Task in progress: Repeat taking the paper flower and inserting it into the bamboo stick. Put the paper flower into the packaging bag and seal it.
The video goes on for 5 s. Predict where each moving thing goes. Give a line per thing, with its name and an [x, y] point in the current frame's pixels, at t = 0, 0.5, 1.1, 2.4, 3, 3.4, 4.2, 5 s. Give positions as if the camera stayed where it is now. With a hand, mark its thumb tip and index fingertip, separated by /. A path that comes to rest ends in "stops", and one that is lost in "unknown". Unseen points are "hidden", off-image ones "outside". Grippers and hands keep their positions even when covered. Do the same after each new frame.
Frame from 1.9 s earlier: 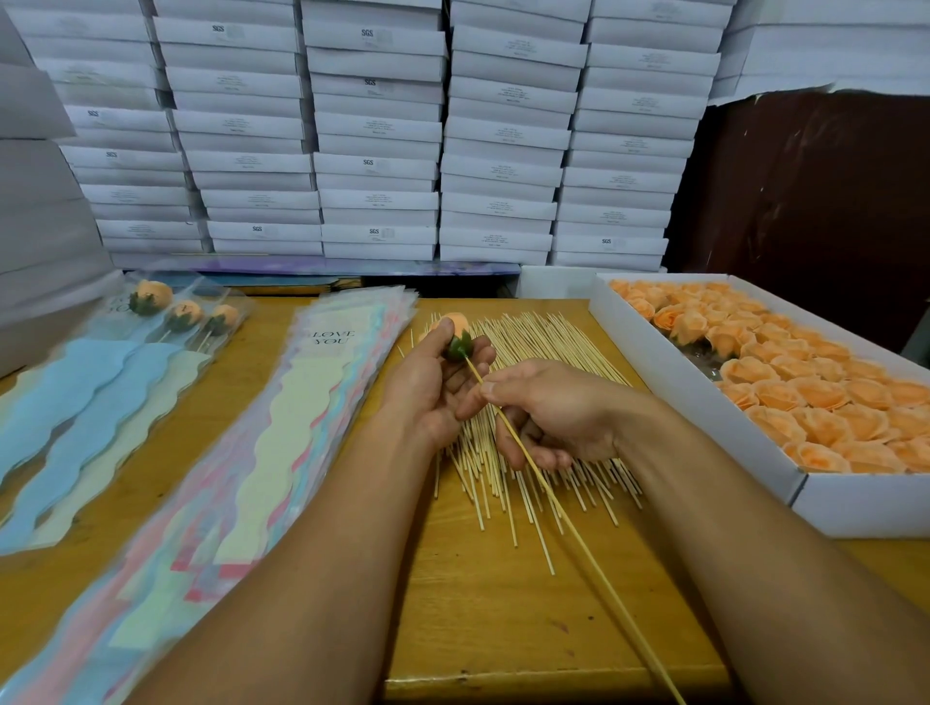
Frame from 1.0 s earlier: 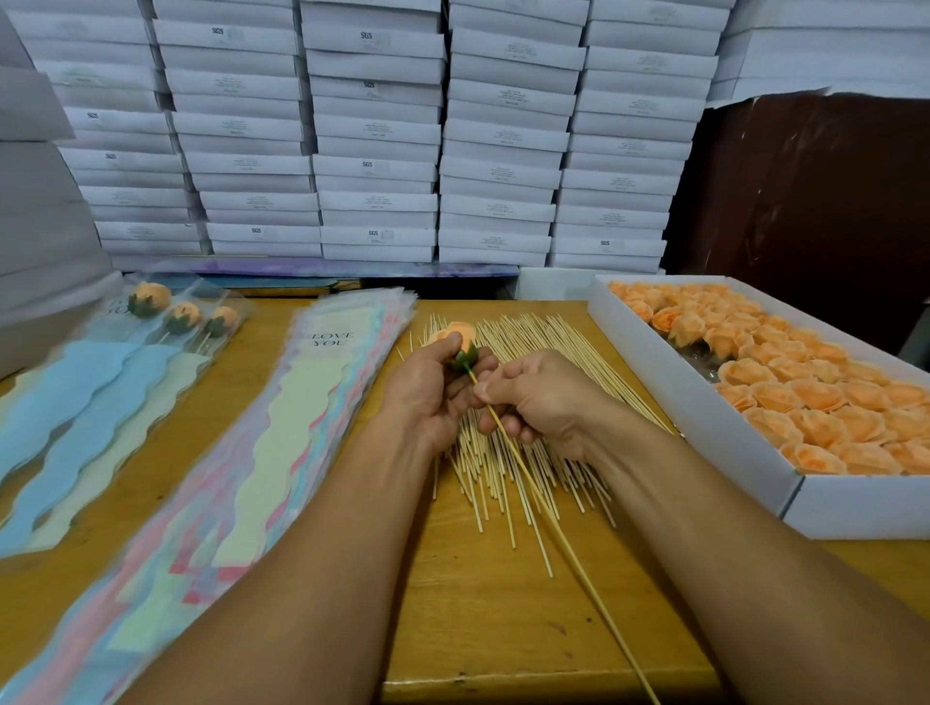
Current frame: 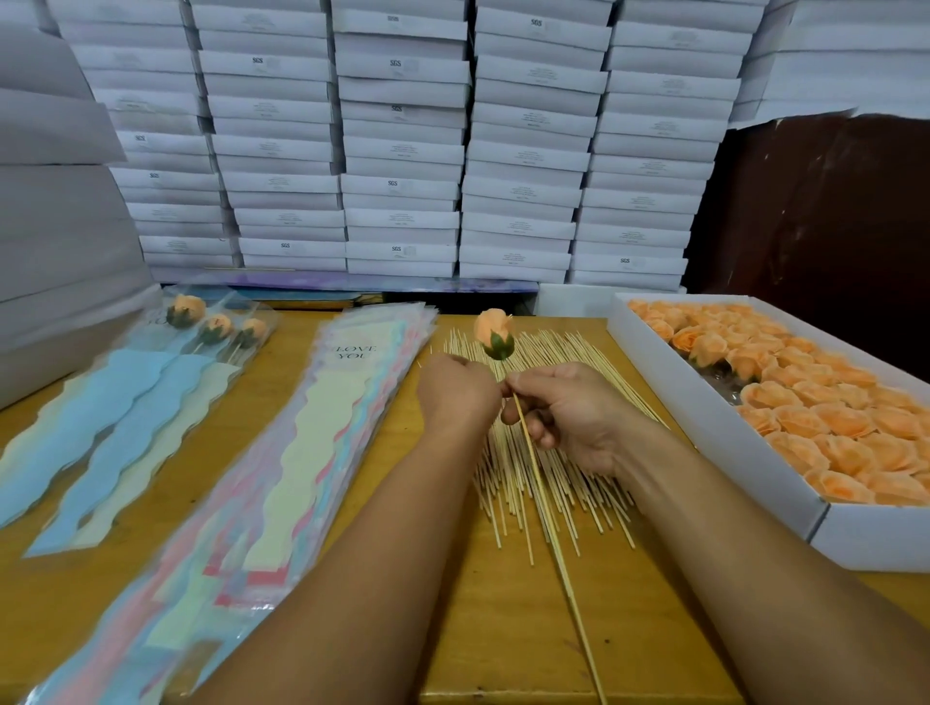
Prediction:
orange paper rose: [494, 333] [498, 334] [495, 337] [513, 334] [500, 324] [509, 323] [510, 323] [495, 343]
thin bamboo stick: [551, 520] [551, 520] [550, 520] [599, 512] [578, 501] [590, 500] [622, 492] [616, 464]
clear LOVE YOU sleeve with pale green insert: [311, 443] [311, 443] [316, 441] [560, 547] [531, 528] [517, 533] [506, 536] [482, 538]
left hand: [463, 368]/[474, 373] [374, 359]/[375, 340] [373, 388]/[369, 381] [516, 342]/[475, 368] [485, 369]/[501, 383] [486, 381]/[493, 386] [496, 384]/[506, 389] [497, 389]/[512, 395]
right hand: [505, 380]/[494, 398] [510, 383]/[498, 398] [509, 383]/[499, 399] [525, 373]/[519, 388] [513, 370]/[511, 388] [523, 368]/[521, 390] [545, 385]/[532, 390] [532, 389]/[515, 397]

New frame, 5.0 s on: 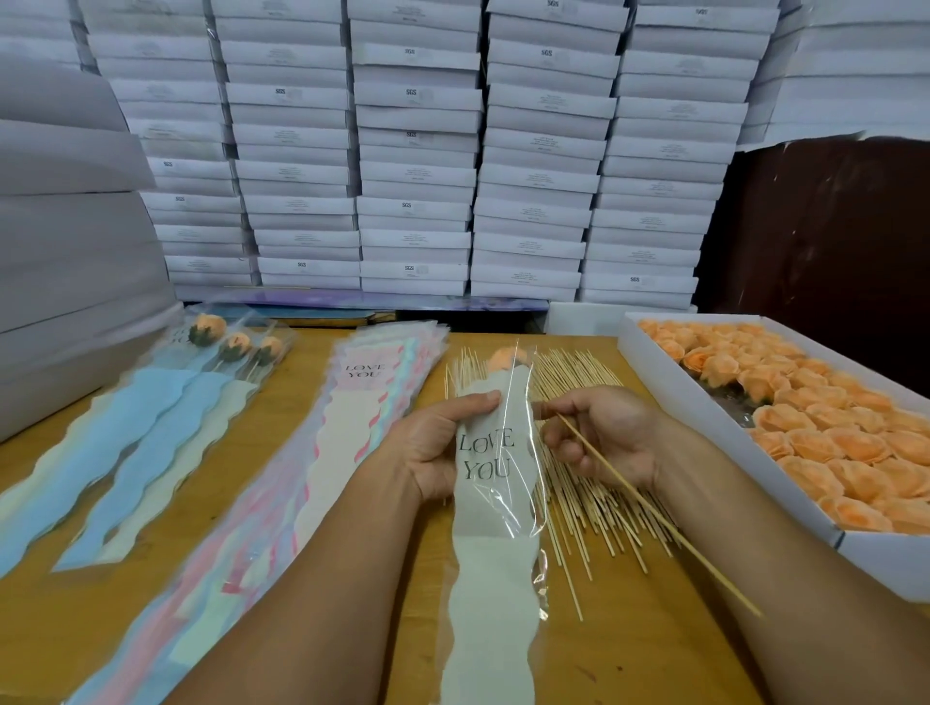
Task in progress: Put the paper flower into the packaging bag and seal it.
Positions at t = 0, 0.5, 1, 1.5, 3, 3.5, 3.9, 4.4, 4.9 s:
orange paper rose: [507, 363] [542, 318] [549, 298] [553, 292] [593, 286] [592, 288] [544, 280] [492, 301] [523, 313]
thin bamboo stick: [628, 486] [575, 380] [531, 374] [536, 365] [542, 351] [556, 360] [531, 381] [503, 423] [497, 438]
clear LOVE YOU sleeve with pale green insert: [496, 560] [471, 570] [483, 567] [479, 561] [475, 575] [476, 574] [475, 568] stops
left hand: [509, 410]/[524, 416] [525, 430]/[547, 433] [528, 436]/[544, 435] [525, 423]/[540, 427] [517, 440]/[528, 431] [517, 437]/[526, 429] [515, 436]/[526, 436] [512, 429]/[521, 422] [513, 426]/[522, 416]
right hand: [544, 409]/[526, 418] [541, 336]/[529, 335] [536, 320]/[531, 321] [537, 323]/[531, 321] [566, 323]/[562, 312] [572, 324]/[565, 316] [529, 322]/[523, 324] [487, 356]/[474, 371] [513, 349]/[493, 375]

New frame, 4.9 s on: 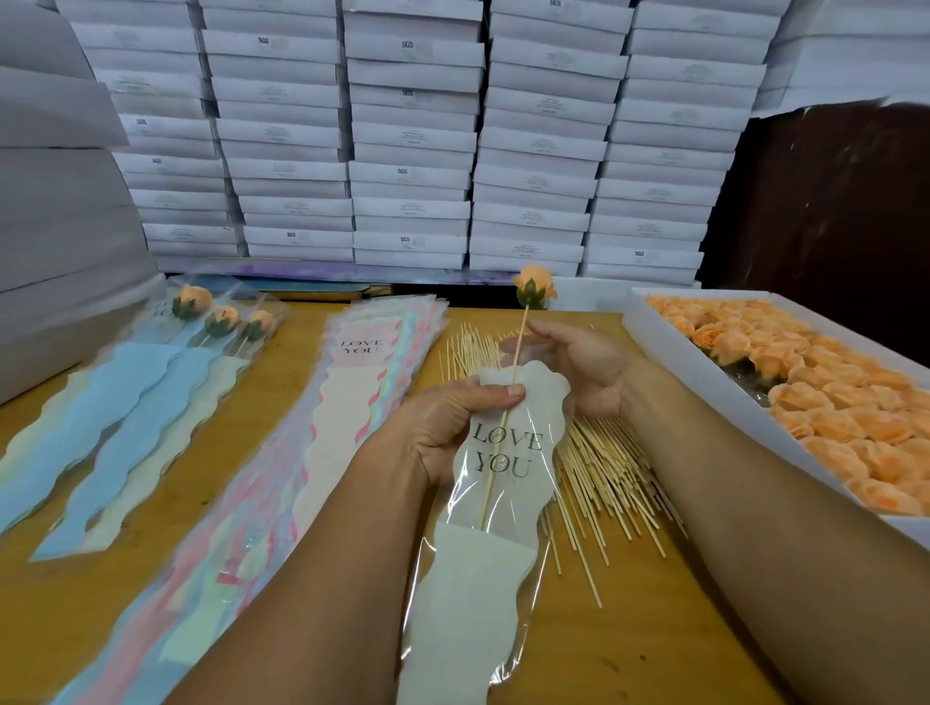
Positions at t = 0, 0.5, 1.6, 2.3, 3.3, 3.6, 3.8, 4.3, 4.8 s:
orange paper rose: [532, 286] [526, 287] [532, 330] [535, 357] [546, 369] [544, 395] [530, 395] [456, 344] [461, 329]
thin bamboo stick: [504, 417] [509, 420] [496, 469] [495, 499] [521, 510] [522, 535] [509, 533] [452, 475] [453, 467]
clear LOVE YOU sleeve with pale green insert: [480, 545] [481, 547] [475, 550] [475, 546] [508, 545] [511, 539] [496, 532] [453, 505] [450, 501]
left hand: [523, 406]/[532, 394] [526, 410]/[538, 400] [528, 402]/[523, 391] [526, 398]/[540, 392] [528, 379]/[555, 404] [553, 379]/[566, 366] [538, 382]/[551, 383] [452, 338]/[470, 350] [454, 325]/[472, 339]
right hand: [521, 325]/[499, 352] [536, 279]/[522, 311] [527, 326]/[519, 338] [534, 335]/[530, 342] [538, 314]/[535, 346] [544, 298]/[524, 363] [554, 292]/[513, 359] [503, 362]/[504, 426] [472, 505]/[437, 522]

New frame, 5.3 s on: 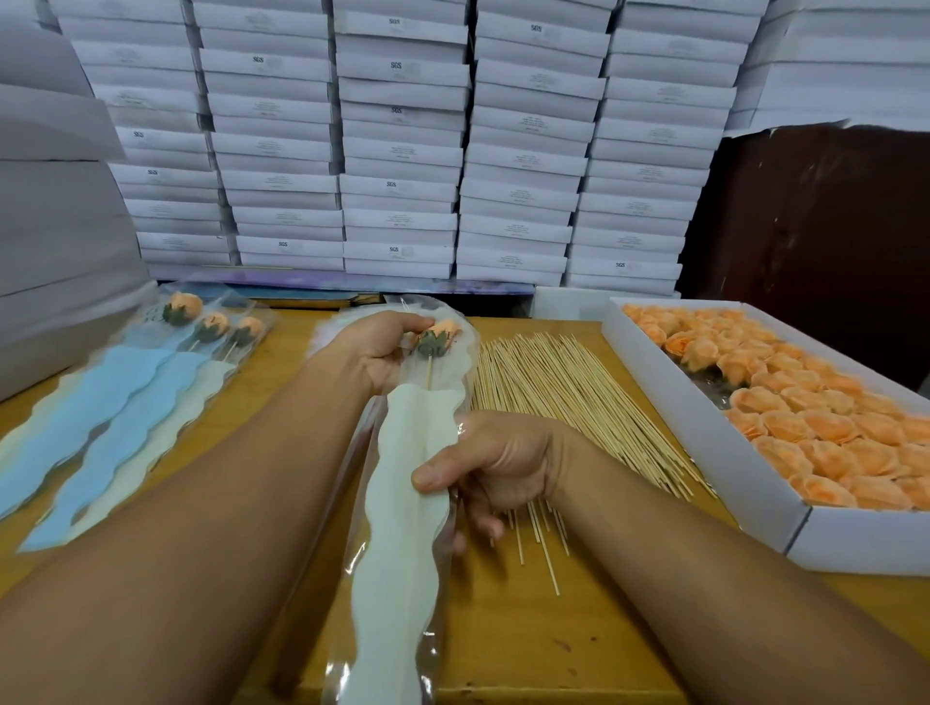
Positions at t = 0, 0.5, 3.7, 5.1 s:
orange paper rose: [439, 339] [425, 316] [278, 345] [278, 345]
thin bamboo stick: [418, 458] [421, 443] [171, 405] hidden
clear LOVE YOU sleeve with pale green insert: [408, 487] [421, 477] [132, 431] [168, 414]
left hand: [439, 330]/[448, 335] [423, 301]/[448, 324] [112, 392]/[92, 395] [513, 393]/[513, 397]
right hand: [409, 497]/[387, 510] [414, 472]/[400, 487] [457, 364]/[463, 384] [513, 356]/[518, 379]

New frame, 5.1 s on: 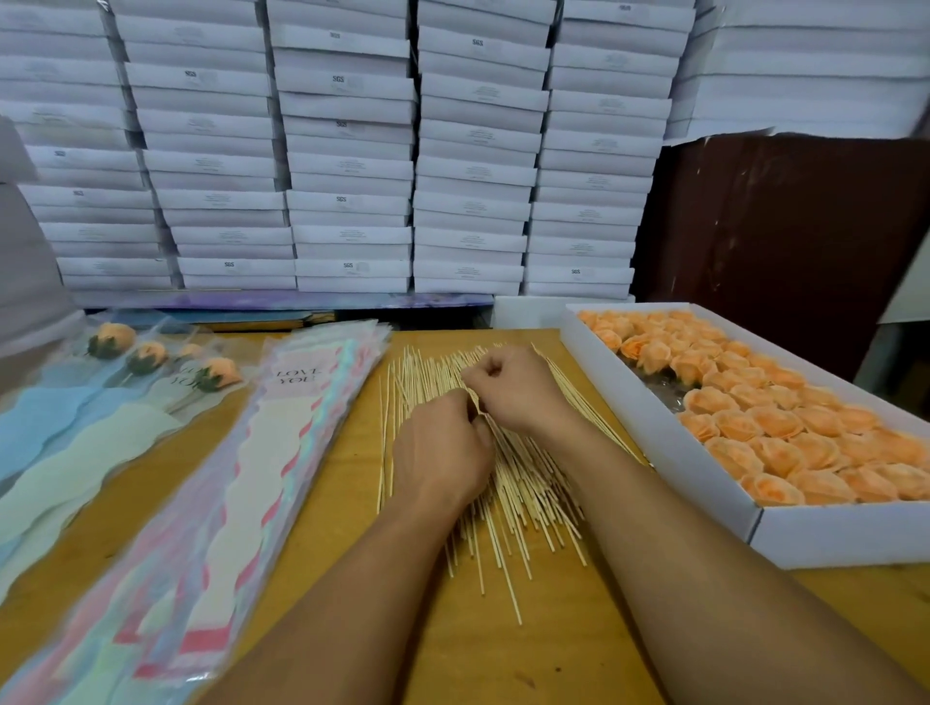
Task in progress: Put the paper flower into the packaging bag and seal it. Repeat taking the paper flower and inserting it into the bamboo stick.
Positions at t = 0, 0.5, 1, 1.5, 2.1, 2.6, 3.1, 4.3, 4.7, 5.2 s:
orange paper rose: hidden hidden hidden hidden [610, 319] [512, 394] [461, 383] [434, 375] [423, 362] [407, 364]
thin bamboo stick: hidden hidden hidden hidden hidden hidden hidden [489, 453] [497, 477] [512, 492]
left hand: [471, 409]/[471, 413] [479, 404]/[475, 408] [480, 408]/[475, 414] [480, 409]/[474, 414] [511, 392]/[494, 397] [522, 402]/[508, 381] [469, 379]/[463, 383] [442, 368]/[434, 378] [432, 360]/[433, 375] [409, 361]/[416, 369]
right hand: [470, 370]/[476, 394] [653, 371]/[671, 358] [680, 406]/[690, 388] [694, 404]/[707, 394] [599, 314]/[626, 326] [492, 380]/[516, 392] [505, 380]/[518, 391] [491, 428]/[477, 427] [468, 431]/[448, 453] [462, 414]/[440, 440]

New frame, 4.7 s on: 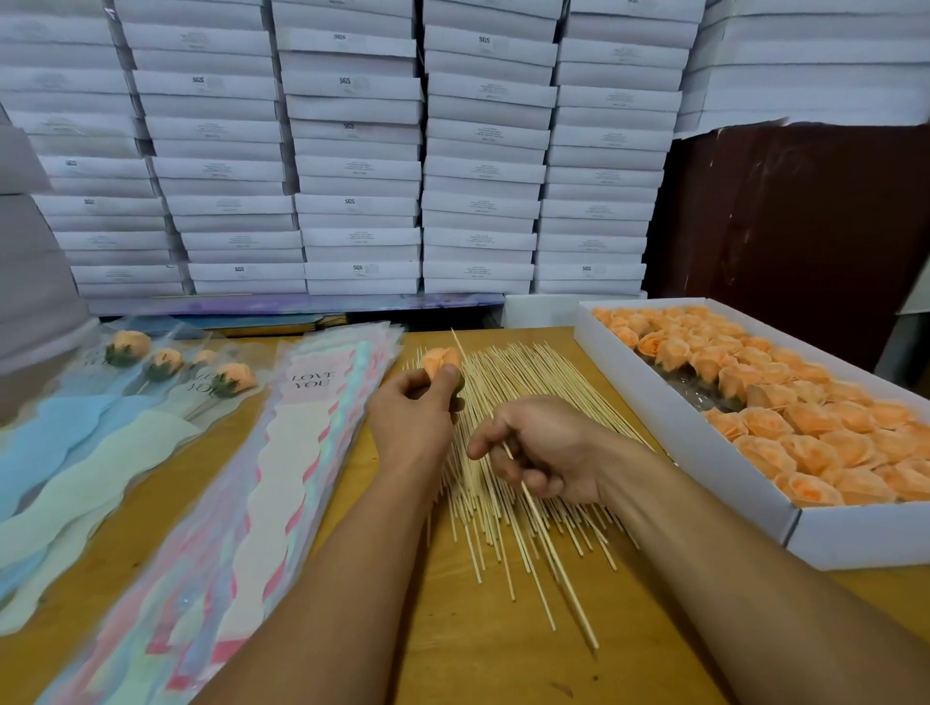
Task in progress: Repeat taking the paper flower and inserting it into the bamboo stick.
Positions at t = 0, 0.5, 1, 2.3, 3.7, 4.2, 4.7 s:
orange paper rose: [440, 365] [424, 366] [418, 366] [424, 365] stops
thin bamboo stick: [520, 480] [537, 496] [559, 530] [545, 544] [558, 547] stops
left hand: [450, 362]/[451, 378] [426, 364]/[433, 372] [423, 363]/[437, 371] stops
right hand: [489, 434]/[469, 457] [483, 417]/[461, 444] [476, 410]/[458, 456] [476, 441]/[465, 489] stops

